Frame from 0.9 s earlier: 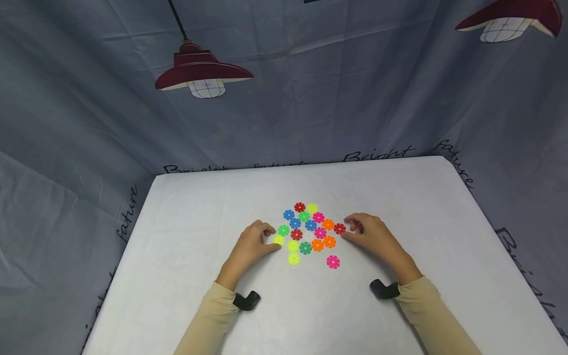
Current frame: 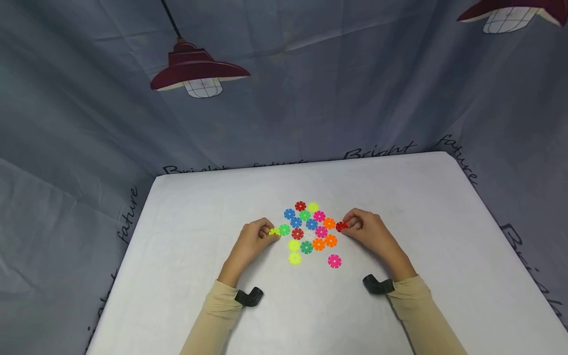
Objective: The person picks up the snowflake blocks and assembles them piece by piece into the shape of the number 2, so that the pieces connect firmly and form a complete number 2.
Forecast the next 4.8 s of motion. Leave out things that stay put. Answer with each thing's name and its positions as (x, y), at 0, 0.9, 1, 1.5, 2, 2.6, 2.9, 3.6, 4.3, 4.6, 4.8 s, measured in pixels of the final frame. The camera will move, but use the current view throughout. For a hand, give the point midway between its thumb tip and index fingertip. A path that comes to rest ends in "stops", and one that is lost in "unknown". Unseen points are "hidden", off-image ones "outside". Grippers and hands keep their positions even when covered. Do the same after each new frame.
yellow snowflake block: (274, 232) (296, 227) (297, 229) (297, 228) (296, 225) stops
red snowflake block: (341, 227) (308, 222) (307, 223) (309, 225) (310, 223) (309, 226) (306, 224) (303, 217) stops
pink snowflake block: (335, 260) (335, 260) (335, 260) (335, 260) (335, 260) (335, 260) (335, 260) (335, 260) (335, 256) (335, 229) (330, 214)
left hand: (282, 235) (303, 225) (303, 226) (304, 226) (298, 223) (300, 227) (300, 225) stops
right hand: (349, 227) (319, 225) (318, 227) (316, 230) (316, 228) (319, 230) (315, 229) (338, 250) (341, 260) (340, 238) (336, 219)

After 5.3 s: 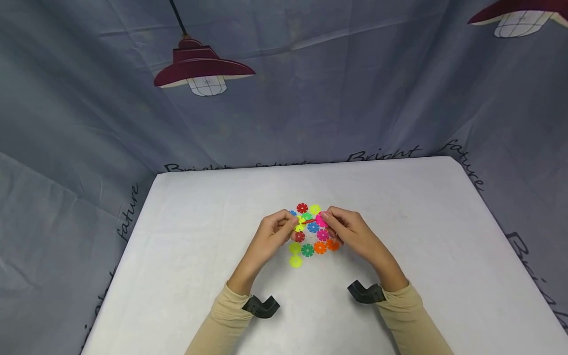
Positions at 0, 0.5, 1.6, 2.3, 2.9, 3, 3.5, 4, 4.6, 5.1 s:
yellow snowflake block: (300, 224) (301, 226) (299, 227) (300, 226) (292, 251) (293, 253) (289, 245) (289, 245) (289, 247) (290, 252)
red snowflake block: (308, 221) (309, 223) (307, 223) (308, 223) (297, 244) (298, 245) (294, 236) (293, 236) (294, 238) (294, 243)
pink snowflake block: (322, 220) (320, 221) (319, 220) (318, 221) (305, 238) (305, 238) (300, 226) (299, 226) (299, 229) (300, 233)
orange snowflake block: (333, 245) (333, 245) (333, 245) (333, 245) (333, 245) (333, 245) (333, 245) (332, 245) (315, 227) (312, 228)
right hand: (330, 225) (329, 226) (327, 226) (326, 226) (317, 239) (317, 238) (336, 243) (340, 246) (323, 231) (321, 232)

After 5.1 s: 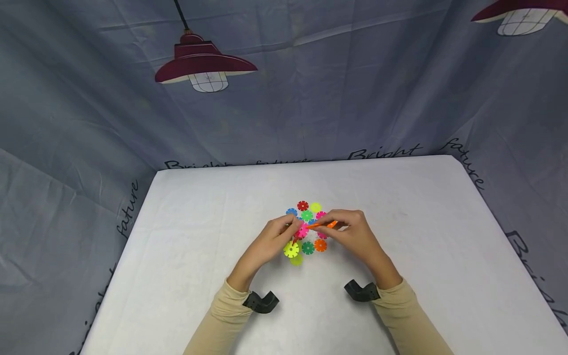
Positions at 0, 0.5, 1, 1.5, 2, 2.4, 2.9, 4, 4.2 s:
pink snowflake block: (322, 235) (322, 235) (322, 235) (322, 235) (325, 228) (325, 221) (321, 219) (316, 217) (316, 218)
right hand: (322, 230) (321, 233) (323, 227) (329, 234) (333, 229) (333, 226) (330, 225) (323, 224) (323, 224)

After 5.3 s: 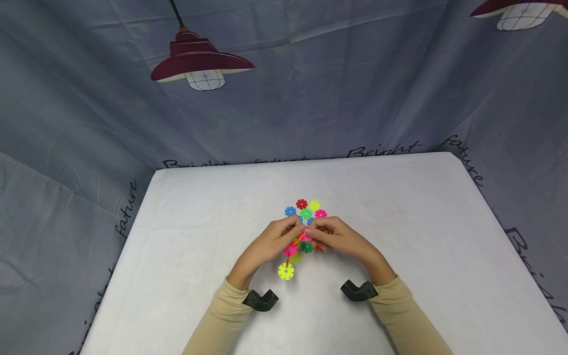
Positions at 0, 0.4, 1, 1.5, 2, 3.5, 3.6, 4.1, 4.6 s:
pink snowflake block: (305, 236) (299, 224) stops
orange snowflake block: (319, 247) (319, 247) (321, 244) (314, 225) (312, 224) stops
right hand: (317, 239) (321, 241) (328, 247) (322, 231) (320, 230) (338, 223) (338, 223) (336, 222) (331, 223)

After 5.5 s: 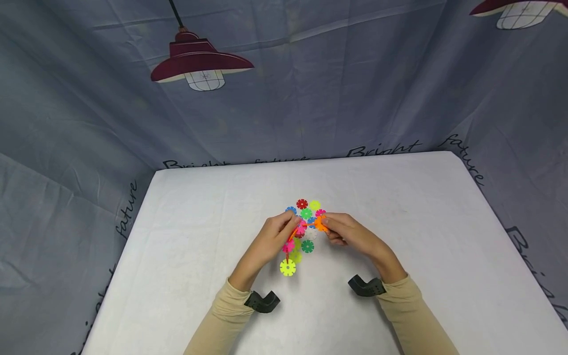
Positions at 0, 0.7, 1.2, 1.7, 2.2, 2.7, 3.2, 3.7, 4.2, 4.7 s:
yellow snowflake block: (288, 267) (292, 274) (304, 288) (313, 275) (315, 275) (314, 274) (314, 275) (311, 281) (312, 282) (312, 276)
red snowflake block: (288, 258) (290, 264) (298, 281) (306, 270) (307, 269) (306, 268) (306, 269) (304, 275) (304, 276) (304, 271)
pink snowflake block: (288, 246) (288, 251) (290, 269) (296, 262) stops
orange snowflake block: (293, 236) (292, 240) (291, 258) (292, 251) stops
pink snowflake block: (301, 228) (299, 231) (293, 249) (289, 240) stops
orange snowflake block: (310, 226) (308, 226) (299, 241) (293, 230) (293, 229) (292, 229) (292, 229) (293, 234) stops
orange snowflake block: (320, 224) (317, 223) (308, 235) (300, 221) (299, 220) (299, 220) (299, 220) (300, 225) (300, 227) (298, 223)
dark green snowflake block: (307, 247) (307, 247) (307, 247) (307, 247) (310, 246) (316, 248) (314, 221) (312, 224) (312, 225) (308, 220)
right hand: (331, 229) (328, 229) (319, 238) (314, 246) (314, 250) (321, 248) (319, 228) (317, 230) stops

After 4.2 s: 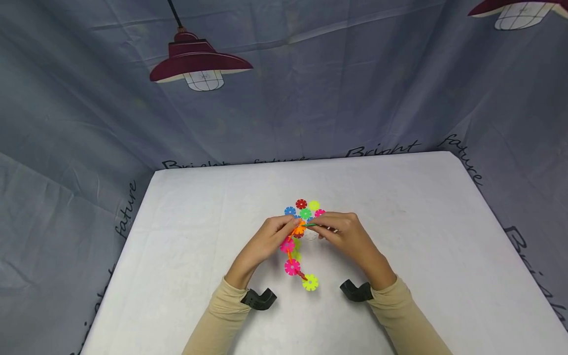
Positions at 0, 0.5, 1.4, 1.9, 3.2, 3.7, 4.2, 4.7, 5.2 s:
white snowflake block: (311, 235) (311, 235) (319, 234) (319, 218) stops
right hand: (316, 230) (316, 233) (321, 240) (327, 223) (325, 224) (323, 225) (320, 223) (320, 225) (327, 216)

